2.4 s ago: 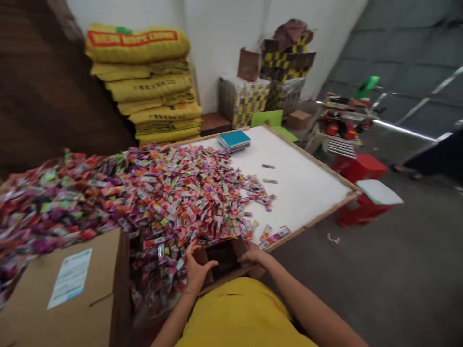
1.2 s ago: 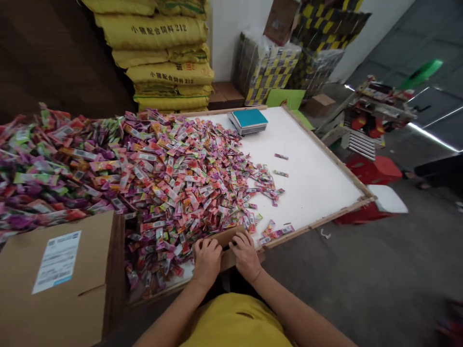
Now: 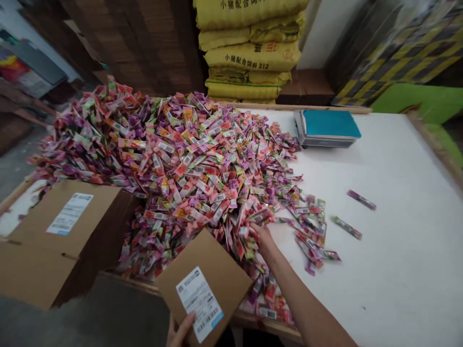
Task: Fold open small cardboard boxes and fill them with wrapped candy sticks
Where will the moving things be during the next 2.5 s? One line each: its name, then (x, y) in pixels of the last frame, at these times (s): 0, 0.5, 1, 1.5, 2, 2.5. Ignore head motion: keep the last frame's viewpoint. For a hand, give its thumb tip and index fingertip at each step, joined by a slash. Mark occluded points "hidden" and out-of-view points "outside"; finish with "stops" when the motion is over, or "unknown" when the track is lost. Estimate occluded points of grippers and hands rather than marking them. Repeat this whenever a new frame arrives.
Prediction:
small cardboard box: (203, 288) (240, 264) (231, 276) (244, 281) (258, 276) (258, 276)
bunch of wrapped candy sticks: (250, 243) (250, 238) (236, 266) (245, 276) (257, 269) (256, 268)
left hand: (194, 311)/(184, 297) (234, 271)/(228, 254) (215, 272)/(220, 257) (222, 262)/(223, 238) (231, 267)/(230, 241) (228, 268)/(229, 242)
right hand: (248, 224)/(248, 222) (262, 252)/(259, 238) (239, 293)/(230, 269) (264, 290)/(261, 272) (279, 232)/(296, 225) unknown

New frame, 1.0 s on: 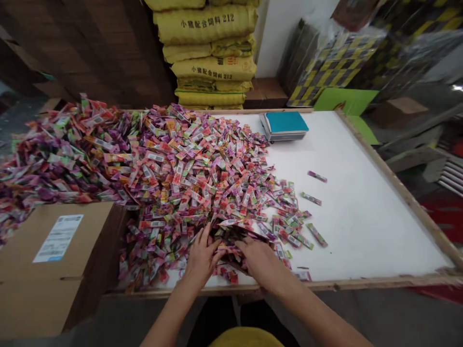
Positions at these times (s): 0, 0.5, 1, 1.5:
small cardboard box: (235, 249) (245, 249) (255, 245) (255, 245)
bunch of wrapped candy sticks: (237, 241) (246, 245) (253, 240) (252, 240)
left hand: (222, 249)/(223, 238) (226, 241)/(223, 221) (233, 244)/(229, 224) (231, 246)/(228, 226)
right hand: (243, 259)/(233, 245) (261, 250)/(256, 240) (265, 213)/(276, 205) unknown

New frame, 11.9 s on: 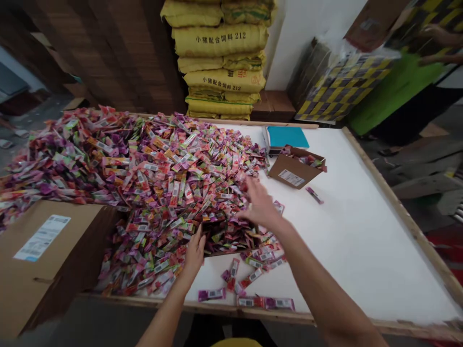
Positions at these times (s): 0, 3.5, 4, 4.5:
small cardboard box: (228, 238) hidden (298, 170) (298, 170)
small cardboard box: (40, 260) (44, 255) (127, 272) (233, 260)
left hand: (204, 237)/(202, 226) outside outside unknown
right hand: (236, 222)/(239, 190) (191, 211)/(192, 207) (170, 258)/(182, 223) (274, 258)/(271, 249)

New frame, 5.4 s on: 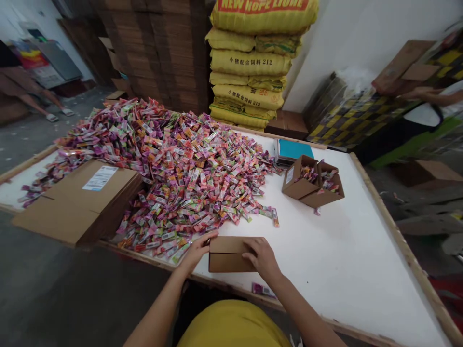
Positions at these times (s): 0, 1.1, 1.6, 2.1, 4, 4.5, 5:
small cardboard box: (234, 254) (207, 202) (222, 197) (206, 207) (203, 211) (218, 206) (231, 202)
bunch of wrapped candy sticks: hidden (243, 200) (238, 219) (220, 206) hidden hidden (229, 237)
left hand: (209, 245)/(216, 237) (176, 251)/(168, 254) (205, 249)/(198, 252) (209, 226)/(201, 217) (203, 213)/(203, 199) unknown
right hand: (244, 255)/(243, 241) (252, 182)/(254, 182) (236, 216)/(232, 216) (235, 211)/(229, 202) unknown

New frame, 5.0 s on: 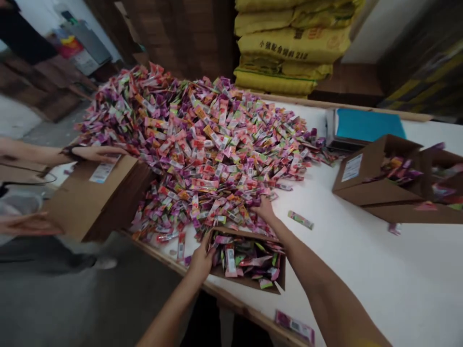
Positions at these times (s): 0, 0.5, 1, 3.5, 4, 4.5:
small cardboard box: (246, 259) (244, 257) (244, 254) hidden (336, 170) (336, 170)
small cardboard box: hidden (60, 207) (60, 207) (43, 200) (67, 274) (241, 277)
left hand: (211, 249)/(210, 232) (213, 249)/(212, 231) (211, 246)/(212, 230) (29, 213)/(30, 215) outside/(19, 255) (206, 259)/(204, 232)

